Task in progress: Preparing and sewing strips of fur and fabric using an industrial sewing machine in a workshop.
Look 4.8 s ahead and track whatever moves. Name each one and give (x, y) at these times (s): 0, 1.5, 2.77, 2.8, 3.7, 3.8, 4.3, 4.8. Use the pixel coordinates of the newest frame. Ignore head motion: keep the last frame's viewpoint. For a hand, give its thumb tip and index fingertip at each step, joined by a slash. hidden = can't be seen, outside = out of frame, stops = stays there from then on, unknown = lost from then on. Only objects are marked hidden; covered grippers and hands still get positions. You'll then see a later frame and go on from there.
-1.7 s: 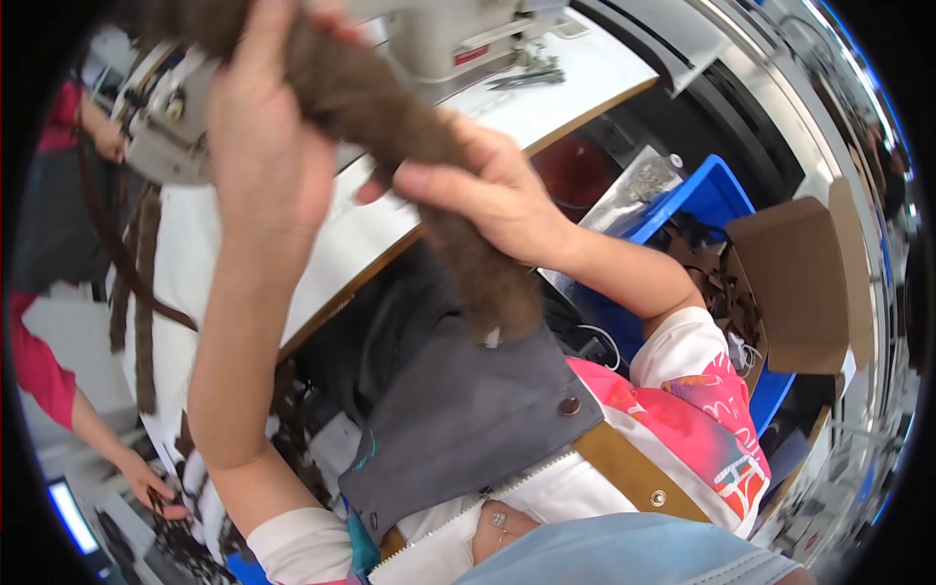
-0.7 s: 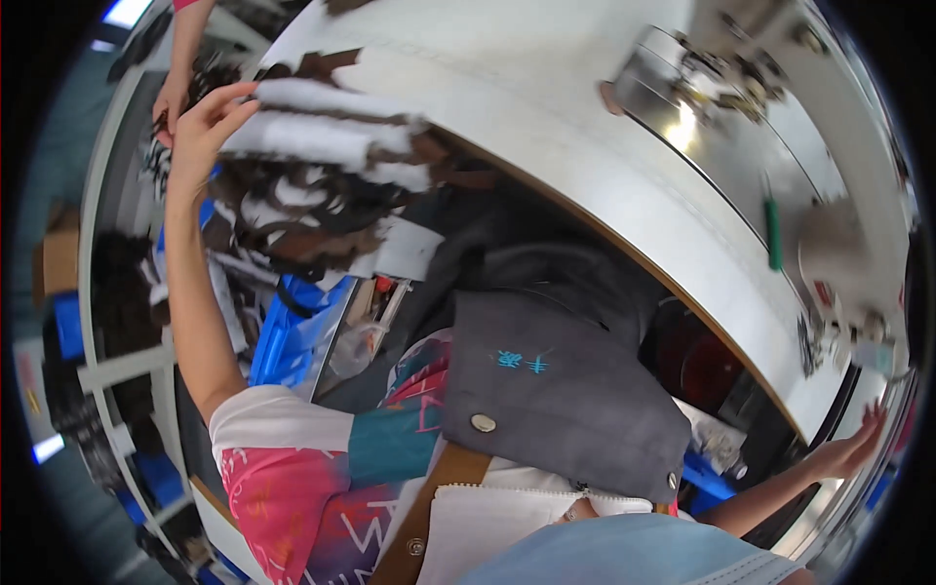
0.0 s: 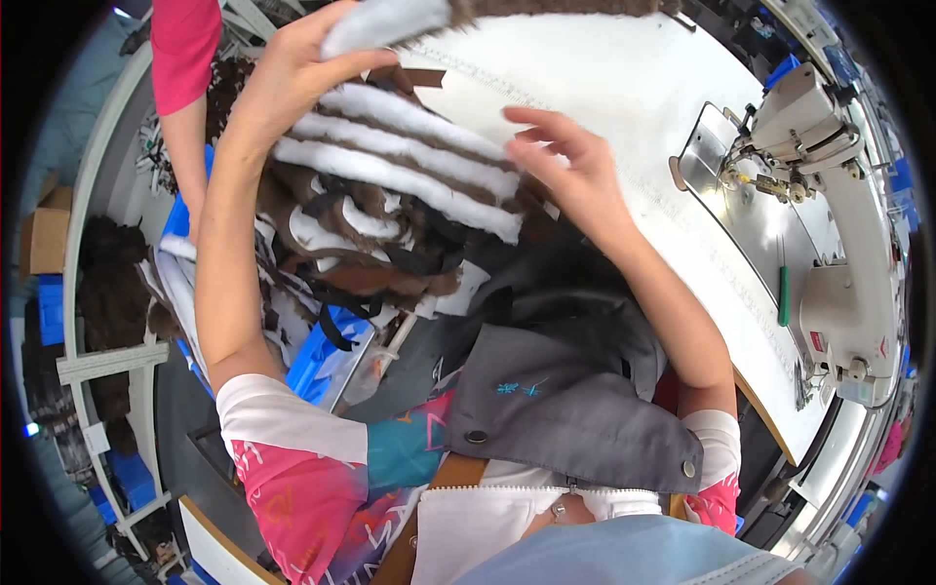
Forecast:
brown fur strip with white padding: (402, 18) (693, 117) (707, 221) (705, 220) (719, 201) (721, 195) (699, 196) (690, 178)
left hand: (377, 62)/(383, 30) (775, 110)/(754, 113) (628, 143)/(635, 111) (630, 140)/(638, 110) (670, 136)/(672, 105) (662, 98)/(654, 79) (720, 172)/(726, 183) (716, 177)/(720, 183)
right hand: (515, 146)/(512, 107) (763, 305)/(797, 268) (777, 342)/(786, 331) (776, 342)/(785, 332) (768, 341)/(777, 330) (770, 339)/(777, 326) (737, 310)/(738, 276) (708, 286)/(717, 264)

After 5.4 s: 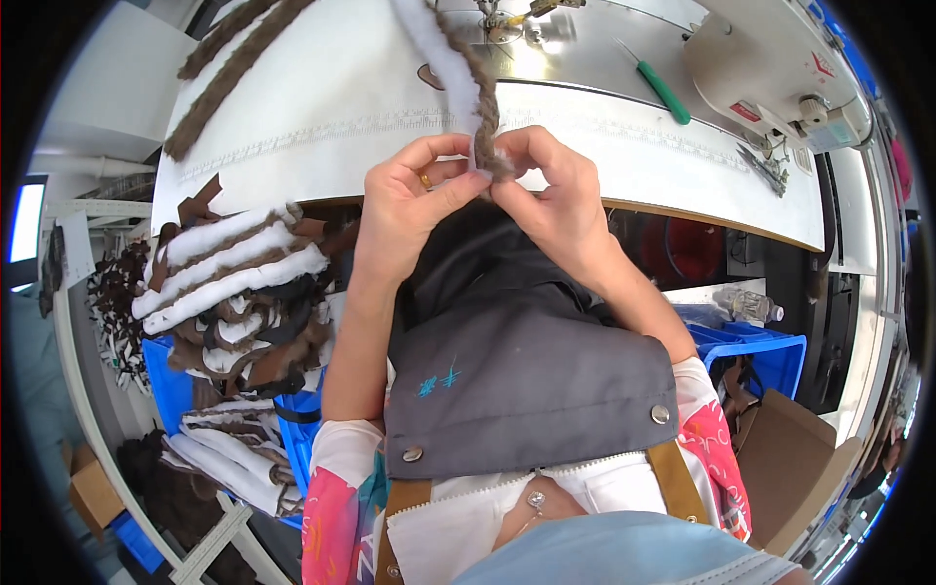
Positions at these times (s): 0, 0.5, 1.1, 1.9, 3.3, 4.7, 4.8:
brown fur strip with white padding: (450, 61) (462, 58) (414, 72) (431, 60) (447, 80) (471, 74) (468, 73)
left hand: (477, 175)/(475, 144) (462, 169)/(460, 142) (470, 180)/(454, 159) (439, 118)/(417, 87) (486, 158)/(469, 134) (477, 165)/(477, 148) (476, 158)/(476, 139)
right hand: (495, 175)/(499, 151) (486, 174)/(480, 153) (477, 181)/(476, 151) (508, 143)/(507, 134) (527, 154)/(526, 140) (488, 172)/(502, 161) (488, 164)/(499, 156)

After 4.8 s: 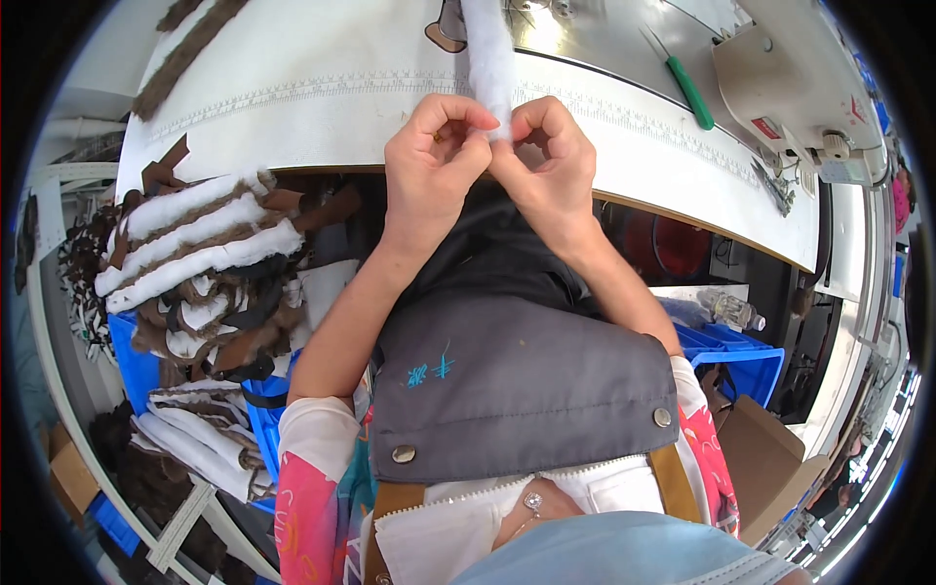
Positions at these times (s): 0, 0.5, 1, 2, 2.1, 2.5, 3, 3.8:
brown fur strip with white padding: (488, 37) (490, 39) (486, 33) (480, 25) (478, 24) (487, 27) (461, 27) (507, 29)
left hand: (485, 134)/(488, 111) (495, 151)/(497, 128) (490, 137)/(487, 123) (486, 114)/(483, 102) (486, 117)/(484, 101) (482, 117)/(483, 99) (492, 124)/(487, 102) (494, 117)/(483, 100)
right hand: (495, 141)/(510, 133) (515, 137)/(521, 132) (514, 138)/(518, 130) (516, 144)/(510, 113) (516, 146)/(508, 114) (514, 139)/(511, 108) (508, 127)/(515, 114) (505, 131)/(528, 114)

